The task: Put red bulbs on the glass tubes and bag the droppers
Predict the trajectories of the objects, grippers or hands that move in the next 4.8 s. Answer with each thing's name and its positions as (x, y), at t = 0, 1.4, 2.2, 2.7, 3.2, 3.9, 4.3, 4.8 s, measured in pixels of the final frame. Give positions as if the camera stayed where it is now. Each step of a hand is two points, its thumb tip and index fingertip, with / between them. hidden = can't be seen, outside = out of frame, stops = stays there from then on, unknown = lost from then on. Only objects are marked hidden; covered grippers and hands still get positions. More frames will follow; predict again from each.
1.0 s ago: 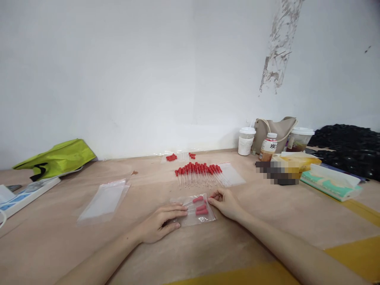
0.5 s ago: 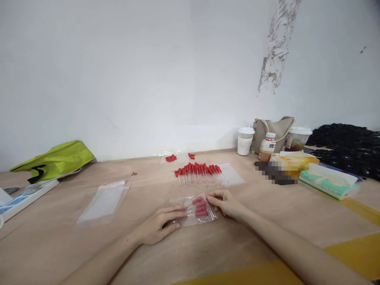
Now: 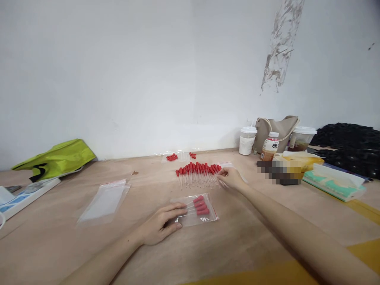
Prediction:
clear zip bag: (195, 210) (194, 210) (195, 210) (195, 210) (195, 209) (187, 216) (179, 213) (167, 190)
glass dropper with red bulb: (223, 177) (222, 190) (218, 194) (205, 205) (195, 206) hidden hidden hidden
left hand: (180, 225)/(190, 212) (180, 225)/(191, 212) (181, 224)/(191, 213) (181, 225)/(192, 210) (181, 224)/(192, 212) (168, 215)/(183, 208) (183, 218)/(189, 207) (163, 207)/(171, 204)
right hand: (218, 178)/(218, 179) (219, 186)/(226, 179) (220, 189)/(222, 187) (210, 204)/(214, 202) (205, 204)/(208, 207) (213, 196)/(216, 202) (217, 192)/(219, 196) (239, 178)/(238, 179)

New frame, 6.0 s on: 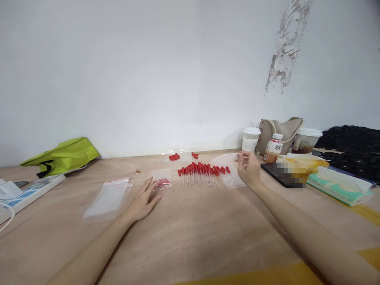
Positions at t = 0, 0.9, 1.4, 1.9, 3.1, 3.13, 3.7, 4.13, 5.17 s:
clear zip bag: (226, 164) (178, 215) (188, 218) (192, 218) (193, 217) (193, 216) (194, 216) (201, 215) (204, 213)
glass dropper with red bulb: hidden (229, 176) (231, 173) (224, 188) (205, 208) (205, 208) (200, 214) (202, 219) (202, 219)
left hand: (161, 195)/(160, 182) (176, 213)/(178, 197) (186, 237)/(193, 216) (184, 236)/(193, 217) (184, 235)/(192, 212) (184, 235)/(193, 212) (188, 232)/(197, 209) (182, 227)/(190, 215) (182, 226)/(193, 220)
right hand: (238, 157)/(238, 158) (229, 178)/(229, 180) (231, 171)/(229, 170) (224, 184)/(229, 178) (213, 210)/(212, 206) (212, 210)/(212, 206) (210, 214)/(212, 208) (215, 215)/(215, 221) unknown

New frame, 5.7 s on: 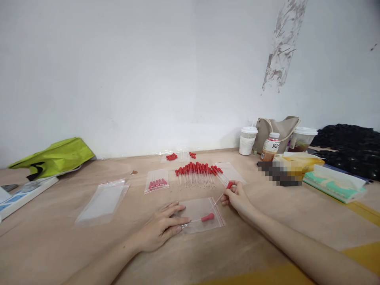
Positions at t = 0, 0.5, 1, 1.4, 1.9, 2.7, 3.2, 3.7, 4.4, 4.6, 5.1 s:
glass dropper with red bulb: (224, 193) (223, 194) (205, 208) (198, 216) (196, 211) (196, 209) (196, 208) (197, 209) hidden hidden hidden
glass dropper with red bulb: hidden hidden hidden hidden (226, 171) (219, 197) (211, 205) (200, 210) hidden hidden hidden
glass dropper with red bulb: hidden hidden hidden hidden hidden hidden hidden hidden (220, 174) (224, 167) (229, 190)
left hand: (180, 228)/(191, 220) (181, 228)/(191, 220) (181, 228)/(189, 210) (181, 228)/(191, 218) (181, 228)/(192, 217) unknown
right hand: (225, 189)/(230, 182) (223, 191)/(229, 187) (213, 208)/(212, 206) (226, 183)/(226, 183) (227, 174)/(225, 169) (220, 192)/(224, 187) (215, 208)/(217, 203) (214, 200)/(215, 198) (219, 171)/(219, 169) (222, 167)/(222, 163) (228, 187)/(233, 178)

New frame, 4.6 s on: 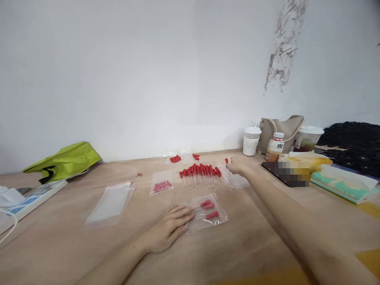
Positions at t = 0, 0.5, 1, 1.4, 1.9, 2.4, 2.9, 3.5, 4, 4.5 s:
glass dropper with red bulb: (228, 168) (233, 191) (229, 196) (221, 201) (206, 213) hidden hidden hidden hidden hidden
glass dropper with red bulb: hidden hidden hidden hidden hidden (222, 175) (230, 171) (233, 199) (223, 205) (206, 216)
right hand: (226, 169)/(226, 164) (232, 188)/(238, 179) (228, 193)/(234, 187) (226, 194)/(226, 193) (221, 206)/(221, 204) (220, 175)/(222, 173) (224, 172)/(225, 167) (235, 190)/(238, 190) (229, 200)/(229, 199) (220, 210)/(219, 210)

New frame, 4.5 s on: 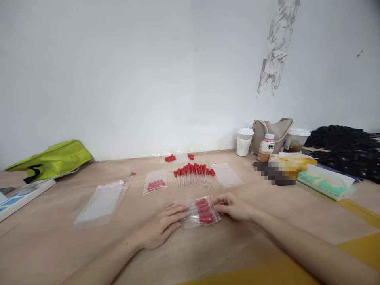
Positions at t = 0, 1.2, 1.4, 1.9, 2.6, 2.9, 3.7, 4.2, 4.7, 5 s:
clear zip bag: (198, 212) (172, 213) (159, 191) (156, 181) stops
clear zip bag: (227, 175) (227, 175) (227, 175) (227, 175) (224, 173) (225, 160) (181, 215) (190, 219) (193, 217) (195, 215)
glass dropper with red bulb: hidden hidden hidden hidden hidden hidden (216, 177) (216, 177) (222, 190) (214, 196)
left hand: (180, 225)/(192, 214) (175, 205)/(175, 201) (163, 189)/(161, 181) (157, 178)/(156, 174) (170, 206)/(174, 204) (170, 206)/(174, 203) (172, 211)/(176, 201) (188, 233)/(197, 222) (182, 230)/(192, 216) (184, 232)/(193, 213)
right hand: (212, 208)/(212, 208) (188, 214)/(193, 214) (195, 213)/(199, 214) (228, 172)/(232, 171) (234, 169)/(234, 172) (235, 160)/(233, 160) (219, 180)/(219, 181) (214, 172)/(215, 171) (222, 185)/(226, 174) (217, 190)/(219, 185)

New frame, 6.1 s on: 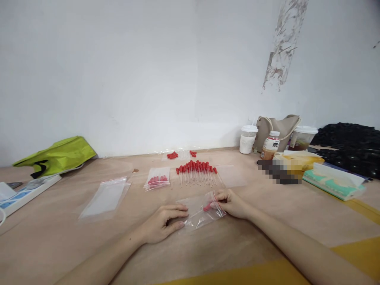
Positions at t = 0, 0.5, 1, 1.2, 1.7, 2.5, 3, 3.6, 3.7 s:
glass dropper with red bulb: (202, 211) (203, 216) (204, 215) (204, 214) (204, 214) (204, 214) (203, 212) (205, 219) (205, 217)
glass dropper with red bulb: hidden (218, 176) (221, 170) (231, 177) (232, 187) (223, 192) (205, 207) (206, 214) (206, 213)
left hand: (183, 224)/(191, 215) (182, 220)/(193, 216) (183, 223)/(192, 215) (183, 223)/(192, 215) (183, 222)/(192, 214) (183, 222)/(192, 214) (183, 222)/(191, 207) (182, 220)/(193, 214) (183, 221)/(193, 214)
right hand: (212, 204)/(206, 207) (223, 174)/(224, 171) (217, 168)/(217, 169) (231, 172)/(231, 175) (233, 183)/(236, 177) (228, 187)/(230, 186) (215, 205)/(214, 202) (215, 172)/(214, 171) (211, 165)/(211, 164)

